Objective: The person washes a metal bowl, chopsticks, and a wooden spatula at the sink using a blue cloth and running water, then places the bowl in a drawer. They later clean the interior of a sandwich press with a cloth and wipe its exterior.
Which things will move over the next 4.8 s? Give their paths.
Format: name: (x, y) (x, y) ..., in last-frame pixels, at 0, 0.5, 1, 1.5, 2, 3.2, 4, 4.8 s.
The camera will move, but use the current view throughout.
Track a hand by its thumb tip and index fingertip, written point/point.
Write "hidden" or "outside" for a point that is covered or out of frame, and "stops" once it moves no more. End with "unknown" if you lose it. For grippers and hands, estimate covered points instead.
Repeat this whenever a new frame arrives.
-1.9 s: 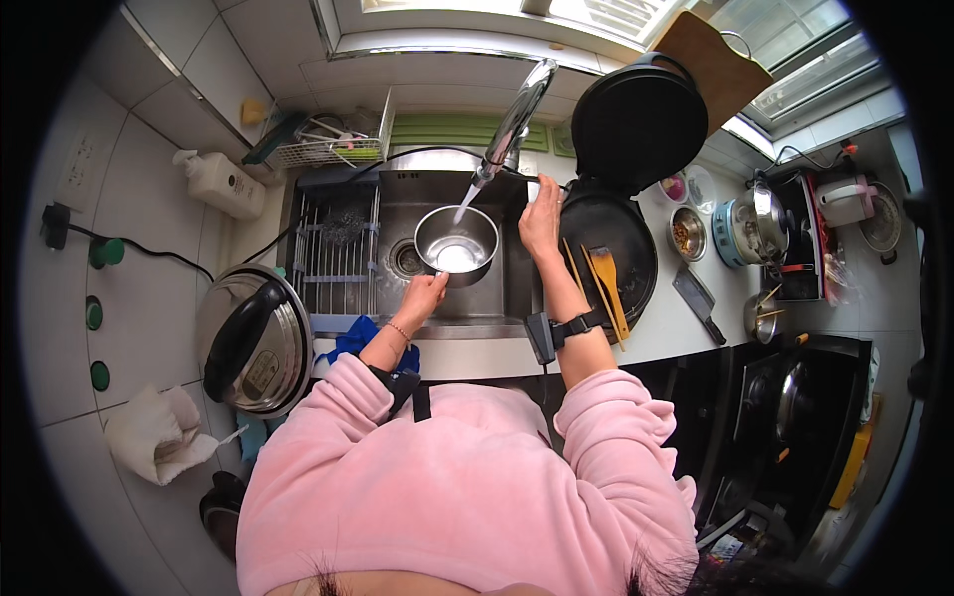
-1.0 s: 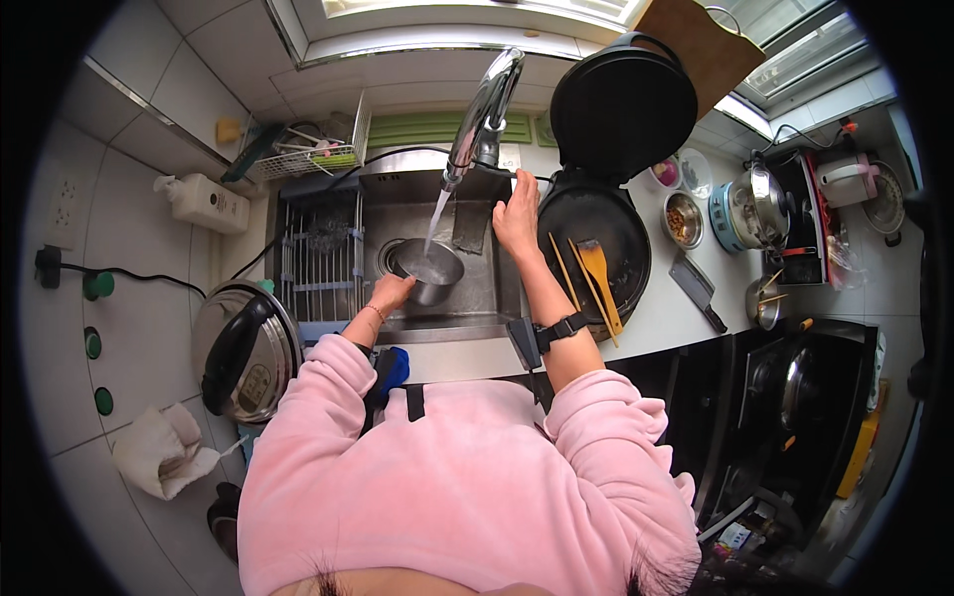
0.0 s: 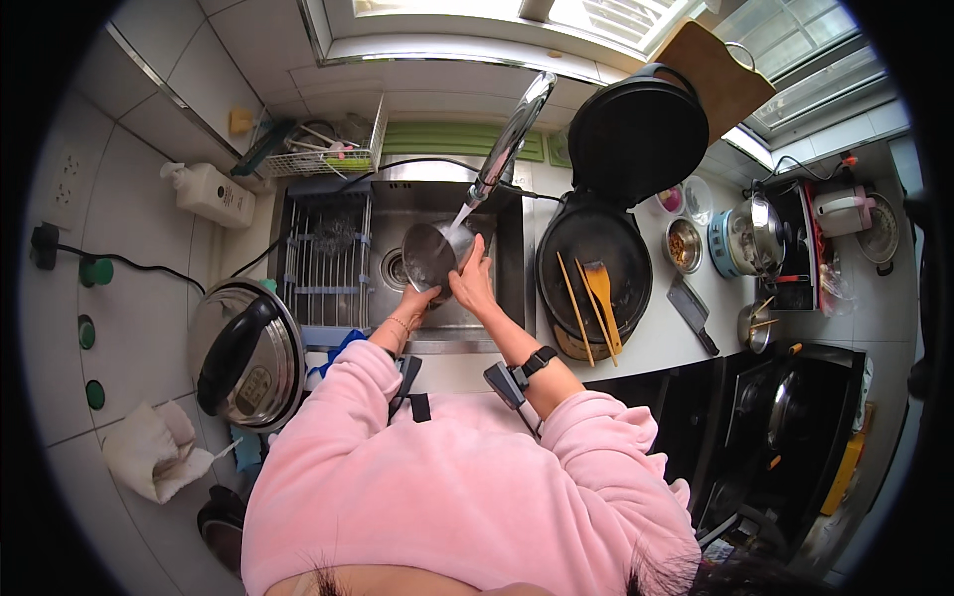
steel pot with handle: (437, 256) (441, 264) (395, 243) (382, 240) (376, 235) (435, 299) (422, 257) (420, 295)
blue cloth: (344, 350) (344, 350) (344, 350) (344, 350) (370, 348) (466, 325) (451, 287) (460, 299)
left hand: (437, 286)/(432, 275) (415, 257)/(404, 250) (395, 260)/(362, 230) (390, 270)/(382, 232) (383, 255)/(339, 222) (413, 322)/(439, 321) (403, 259)/(426, 255) (385, 289)/(415, 281)
right hand: (455, 273)/(484, 236) (475, 274)/(488, 252) (464, 295)/(460, 265) (504, 210)/(509, 189) (388, 401)/(383, 386) (448, 283)/(427, 293) (439, 287)/(472, 260) (443, 260)/(440, 245)

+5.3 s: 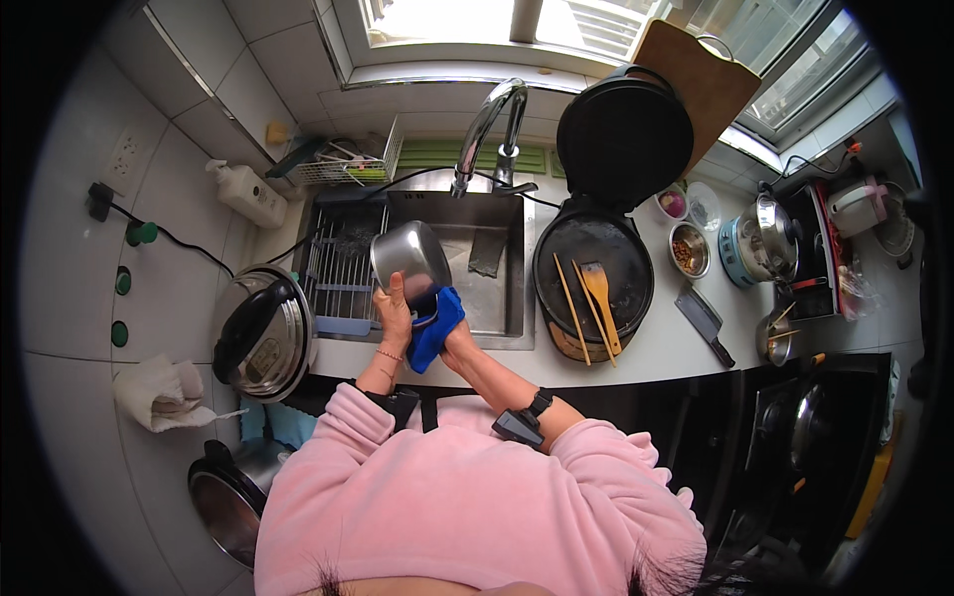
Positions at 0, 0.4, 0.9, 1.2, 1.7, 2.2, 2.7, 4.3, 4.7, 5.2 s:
steel pot with handle: (411, 262) (417, 258) (374, 265) (380, 285) (419, 320) (367, 270) (541, 404) (631, 439) (630, 445) (645, 437)
blue cloth: (435, 328) (470, 339) (460, 343) (436, 316) (468, 292) (351, 360) (353, 340) stops
shallow steel bowl: hidden hidden hidden hidden hidden hidden hidden (653, 431) (628, 425) (682, 431)
left hand: (396, 272)/(408, 275) (429, 284)/(422, 288) (357, 297)/(373, 282) (349, 306)/(368, 292) (370, 285)/(387, 306) (316, 286)/(323, 283) (523, 402)/(482, 391) (615, 459)/(617, 452) (610, 467)/(614, 463) (622, 455)/(622, 455)
right hand: (443, 292)/(430, 294) (469, 313)/(461, 315) (457, 319)/(451, 320) (448, 293)/(435, 290) (461, 255)/(449, 273) (368, 365)/(359, 335) (618, 390)/(612, 384) (646, 457)/(640, 466) (644, 432)/(648, 429) (694, 442)/(700, 438)

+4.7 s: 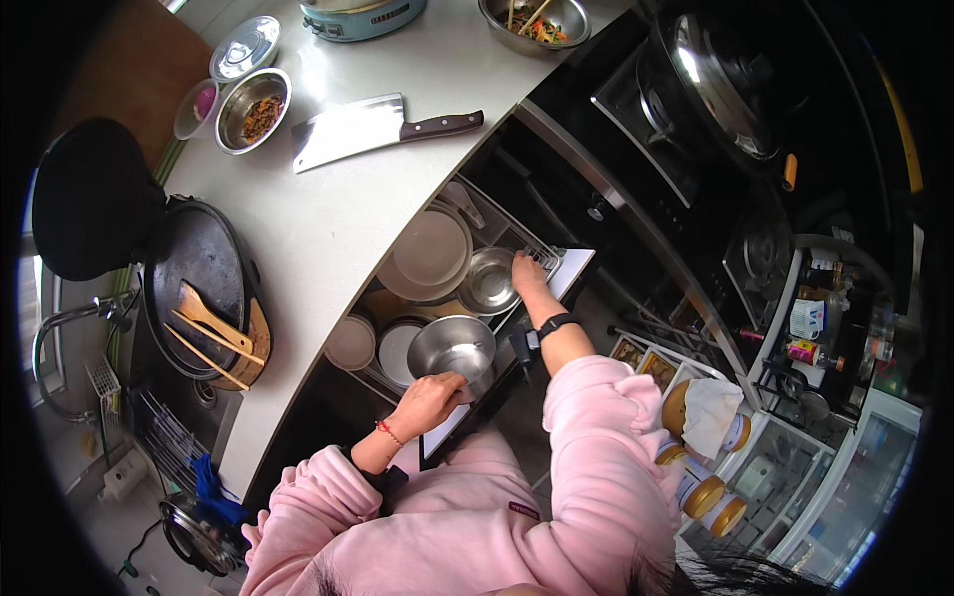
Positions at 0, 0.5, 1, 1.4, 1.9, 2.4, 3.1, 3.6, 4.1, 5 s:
steel pot with handle: (452, 355) (490, 301) (491, 316) (480, 324) (480, 324) (480, 324) hidden hidden hidden hidden
shallow steel bowl: (490, 279) (538, 244) (501, 287) (486, 303) (484, 294) (484, 294) (484, 294) (484, 294) (484, 294) hidden
dish rack drawer: (452, 310) (452, 310) (452, 310) (452, 310) (452, 310) (452, 310) (452, 310) (450, 311) (422, 284) hidden
left hand: (458, 396)/(460, 386) (484, 346)/(485, 344) (484, 339)/(492, 325) (436, 384)/(442, 369) (387, 406)/(387, 398) (366, 384)/(353, 373) (330, 353)/(316, 340) (352, 382)/(345, 371) (308, 450)/(308, 437) (198, 435)/(203, 427)
right hand: (519, 265)/(522, 256) (572, 240)/(577, 225) (527, 272)/(529, 255) (510, 294)/(516, 270) (488, 352)/(486, 340) (500, 360)/(496, 350) (492, 361)/(489, 353) (514, 379)/(517, 380) (469, 317)/(474, 317) (234, 331)/(230, 313)

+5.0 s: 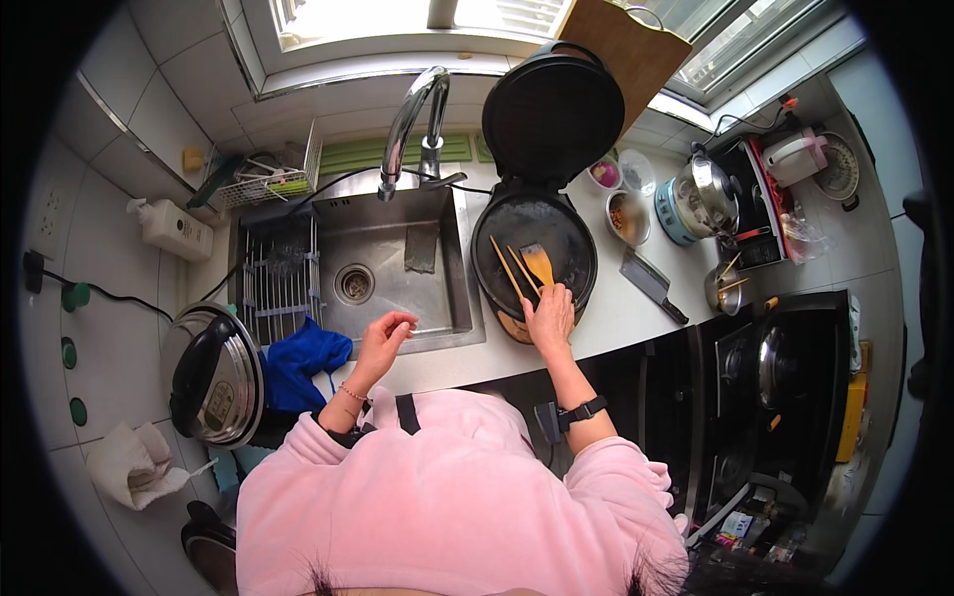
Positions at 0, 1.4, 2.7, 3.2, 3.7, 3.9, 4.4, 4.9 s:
pair of wooden chopsticks: (516, 274) (389, 266) (399, 292) (400, 301) (372, 298) (375, 298) (385, 311) (372, 303)
gray scouring cloth: (420, 247) (420, 247) (420, 247) (420, 247) (417, 258) (415, 262) (395, 272) (392, 263)
left hand: (406, 323)/(414, 322) (386, 260)/(395, 258) (360, 273)/(368, 270) (375, 267)/(381, 268) (374, 298)/(380, 297) (376, 299)/(379, 299) (386, 312)/(391, 316) (374, 297)/(378, 303)
right hand: (527, 301)/(544, 292) (423, 250)/(436, 234) (416, 303)/(405, 314) (411, 307)/(404, 321) (415, 269)/(417, 253) (410, 278)/(411, 269) (395, 265)/(390, 274) (463, 271)/(461, 263)

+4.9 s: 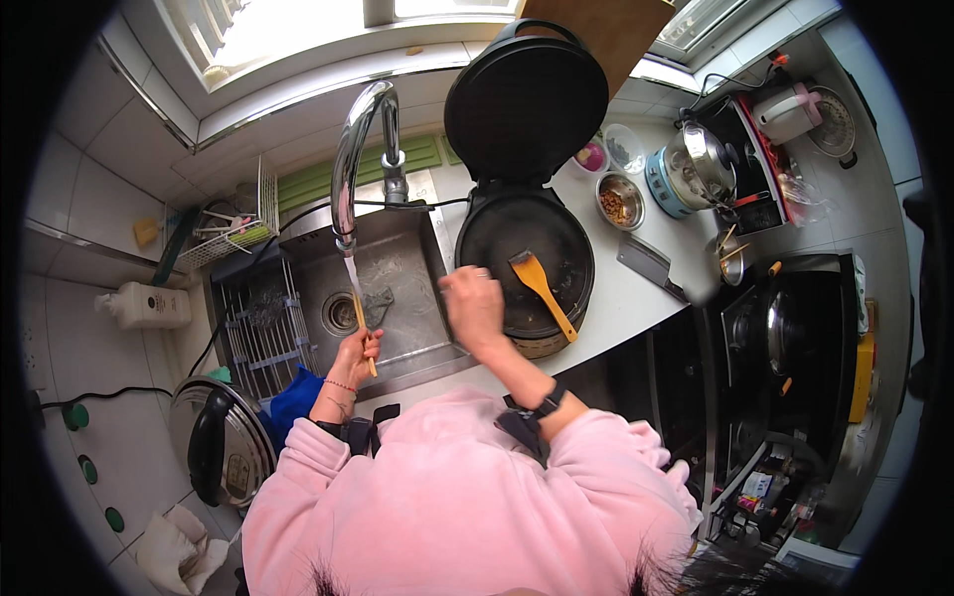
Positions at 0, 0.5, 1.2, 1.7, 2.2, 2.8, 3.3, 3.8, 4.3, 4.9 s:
pair of wooden chopsticks: (364, 332) (364, 336) (343, 360) (338, 363) (339, 355) (341, 353) (345, 346) (354, 343) stops
wooden spatula: (541, 289) (463, 276) (350, 344) (343, 347) (346, 341) (346, 339) (347, 332) (359, 330) stops
gray scouring cloth: (379, 304) (379, 304) (375, 299) (372, 303) (377, 304) (406, 328) (335, 351) (153, 289) (131, 270) (128, 275)
left hand: (365, 326)/(369, 332) (364, 324)/(376, 331) (352, 358)/(356, 351) (347, 361)/(350, 350) (349, 355)/(352, 345) (350, 350)/(356, 343) (355, 347)/(358, 339) (363, 348)/(362, 336) (368, 349)/(367, 338) (370, 350)/(370, 338)
right hand: (451, 293)/(448, 285) (480, 300)/(476, 281) (381, 320)/(375, 306) (381, 281)/(375, 289) (380, 293)/(383, 307) (406, 320)/(415, 319) (343, 327)/(336, 316) (148, 271)/(153, 266) (116, 268)/(130, 256) (114, 284)/(134, 261)

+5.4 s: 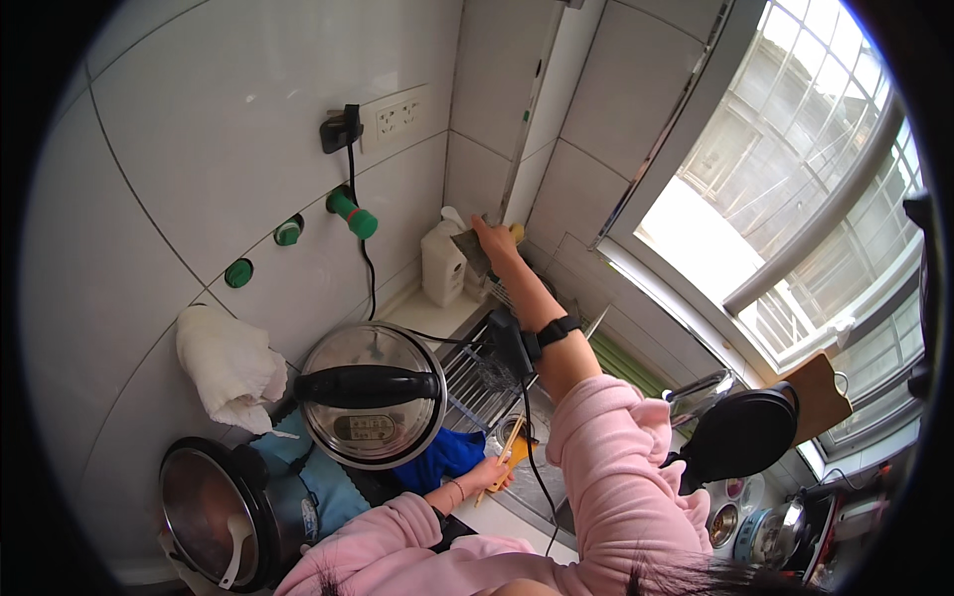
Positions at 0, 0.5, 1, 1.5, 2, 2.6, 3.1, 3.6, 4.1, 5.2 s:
pair of wooden chopsticks: (502, 457) (512, 457) (497, 463) (495, 463) (499, 453) (504, 453) (506, 436) (510, 450) (508, 447) (522, 440)
wooden spatula: (516, 453) (529, 456) (512, 467) (504, 471) (516, 457) (521, 458) (515, 448) (516, 457) (510, 458) (540, 437)
gray scouring cloth: (473, 249) (551, 466) (527, 456) (515, 460) (529, 452) (527, 452) (534, 443) (524, 442) (521, 443) (536, 443)
left hand: (507, 465)/(508, 458) (521, 456)/(523, 463) (507, 462)/(507, 468) (505, 465)/(506, 466) (508, 455)/(514, 457) (514, 461)/(516, 457) (511, 461)/(504, 450) (510, 460)/(510, 465) (508, 459)/(506, 465) (526, 442)/(530, 446)
right hand: (470, 217)/(480, 233) (554, 461)/(551, 456) (522, 463)/(525, 449) (523, 467)/(522, 452) (524, 451)/(529, 441) (536, 441)/(525, 445) (536, 445)/(536, 443) (515, 448)/(526, 435) (511, 447)/(525, 435) (530, 443)/(540, 435)

